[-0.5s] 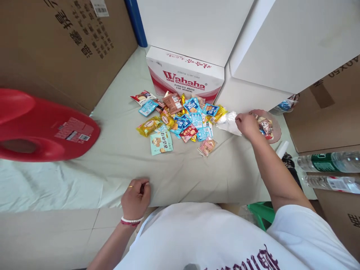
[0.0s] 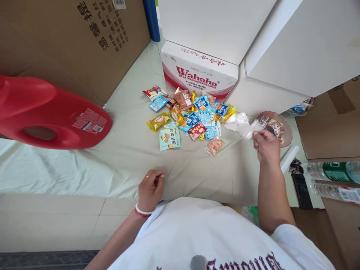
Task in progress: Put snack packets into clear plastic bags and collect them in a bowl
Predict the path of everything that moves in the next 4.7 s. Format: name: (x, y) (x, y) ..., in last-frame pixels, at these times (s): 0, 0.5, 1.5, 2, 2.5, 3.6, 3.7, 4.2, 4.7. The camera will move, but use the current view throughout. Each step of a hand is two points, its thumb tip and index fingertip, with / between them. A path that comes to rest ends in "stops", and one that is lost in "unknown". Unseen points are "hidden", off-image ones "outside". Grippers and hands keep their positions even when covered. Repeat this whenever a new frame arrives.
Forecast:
clear plastic bag: (253, 129) (227, 163) (174, 167) (182, 164) (191, 161) (188, 179) (189, 176) (207, 160) (206, 171)
left hand: (164, 175)/(166, 174) (211, 169)/(209, 172) (177, 171)/(167, 170) unknown
right hand: (253, 132)/(252, 133) (227, 167)/(229, 167) unknown

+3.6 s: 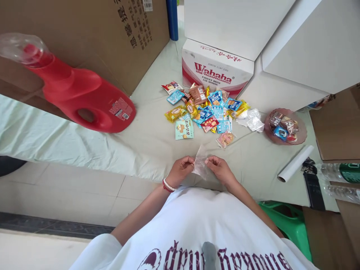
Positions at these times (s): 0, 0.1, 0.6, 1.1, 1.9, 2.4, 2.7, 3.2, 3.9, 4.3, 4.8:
clear plastic bag: (201, 165) (202, 163) (220, 148) (219, 157) (213, 154) (209, 164) (208, 162) (206, 161) (212, 163) (213, 163) (218, 162)
left hand: (195, 166)/(194, 166) (194, 164)/(193, 165) (212, 157)/(211, 158) (211, 146)/(208, 148) (205, 148)/(203, 153) (196, 147)/(199, 153) (196, 149)/(199, 154) (196, 148)/(199, 152) (195, 152)/(194, 142) (195, 169)/(193, 155) (203, 161)/(207, 157)
right hand: (207, 159)/(209, 164) (210, 157)/(211, 161) (214, 163)/(209, 163) (227, 152)/(226, 148) (232, 144)/(232, 146) (222, 155)/(222, 156) (219, 152)/(219, 154) (215, 153)/(216, 157) (230, 152)/(231, 154) (237, 169)/(234, 169) (235, 161)/(234, 152)

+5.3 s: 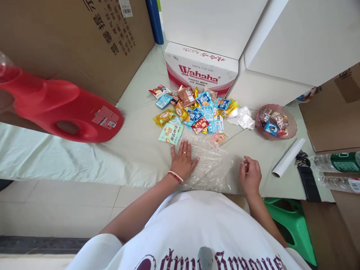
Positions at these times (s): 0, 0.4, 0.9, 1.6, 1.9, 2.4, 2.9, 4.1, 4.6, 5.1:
clear plastic bag: (213, 167) (212, 164) (202, 163) (202, 166) (202, 165) (205, 162) (202, 154) (205, 152) (207, 153) (209, 153)
yellow snack packet: (181, 112) (181, 112) (177, 107) (200, 159) (201, 153) (202, 157) (203, 154) stops
pink snack packet: (217, 139) (217, 139) (217, 139) (217, 139) (217, 139) (217, 139) (217, 139) (217, 139) (217, 137) (232, 132)
left hand: (197, 157)/(191, 143) (194, 156)/(187, 142) (195, 164)/(193, 149) (194, 162)/(189, 146) (193, 161)/(189, 146) (175, 160)/(181, 149) (185, 159)/(184, 159) (185, 158)/(196, 152) (194, 154)/(197, 151) (193, 154)/(194, 155)
right hand: (241, 163)/(241, 155) (235, 148)/(235, 144) (178, 112)/(183, 103) (203, 170)/(199, 155) (205, 159)/(201, 149) (214, 185)/(210, 177) (216, 152)/(214, 154) (217, 128)/(215, 128) (218, 136)/(213, 133) (233, 132)/(237, 132)

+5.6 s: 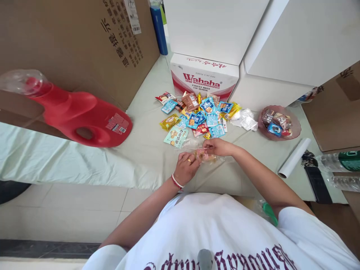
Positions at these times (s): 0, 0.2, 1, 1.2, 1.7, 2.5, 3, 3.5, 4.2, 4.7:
clear plastic bag: (207, 154) (206, 154) (209, 157) (208, 157) (211, 158) (205, 155) (217, 157) (203, 155) stops
pink snack packet: (205, 154) (206, 155) (209, 160) (209, 159) (212, 160) (206, 157) (212, 158) (203, 156) stops
left hand: (199, 161)/(201, 161) (196, 152)/(198, 153) (204, 156)/(204, 157) (204, 157)/(205, 157) (203, 158)/(207, 159) (196, 163)/(204, 157) (204, 162)/(210, 157) (196, 153)/(195, 146) (193, 151)/(192, 154) (199, 150)/(205, 129)
right hand: (204, 153)/(204, 152) (205, 151)/(205, 149) (215, 169)/(214, 165) (217, 169)/(218, 165) (226, 161)/(228, 164) (209, 157)/(207, 155) (212, 145)/(215, 144) (212, 165)/(205, 167) (216, 164)/(210, 164) (212, 162)/(207, 152)

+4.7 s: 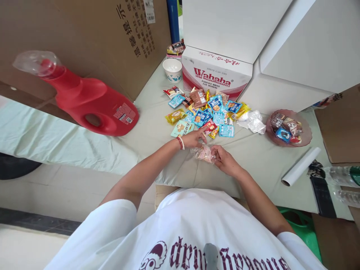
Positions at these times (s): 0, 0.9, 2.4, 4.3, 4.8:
clear plastic bag: (204, 152) (204, 151) (213, 156) hidden (289, 119)
pink snack packet: (205, 154) (206, 153) (213, 156) hidden hidden
left hand: (202, 148)/(211, 127) (200, 147)/(208, 130) (209, 164)/(212, 162) (177, 163)/(174, 160) (178, 168)/(181, 166)
right hand: (215, 161)/(210, 151) (215, 162)/(203, 156) (221, 159)/(223, 161) unknown

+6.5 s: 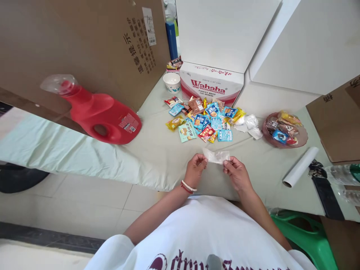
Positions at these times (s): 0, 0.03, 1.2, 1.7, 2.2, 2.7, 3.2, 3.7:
clear plastic bag: (216, 156) (215, 156) (207, 165) (209, 157) (200, 164) (208, 170) (207, 166) (211, 168)
left hand: (210, 159)/(206, 161) (208, 159)/(204, 161) (195, 156)/(192, 160) (199, 162)/(194, 166) (200, 162)/(198, 167) (199, 158)/(198, 165) (204, 164)/(200, 171) (207, 166)/(205, 171)
right hand: (223, 161)/(224, 162) (223, 161)/(225, 162) (218, 158)/(218, 160) (234, 144)/(235, 144) (206, 161)/(208, 165) (208, 165)/(209, 168) (214, 167)/(212, 165) (216, 168)/(215, 170)

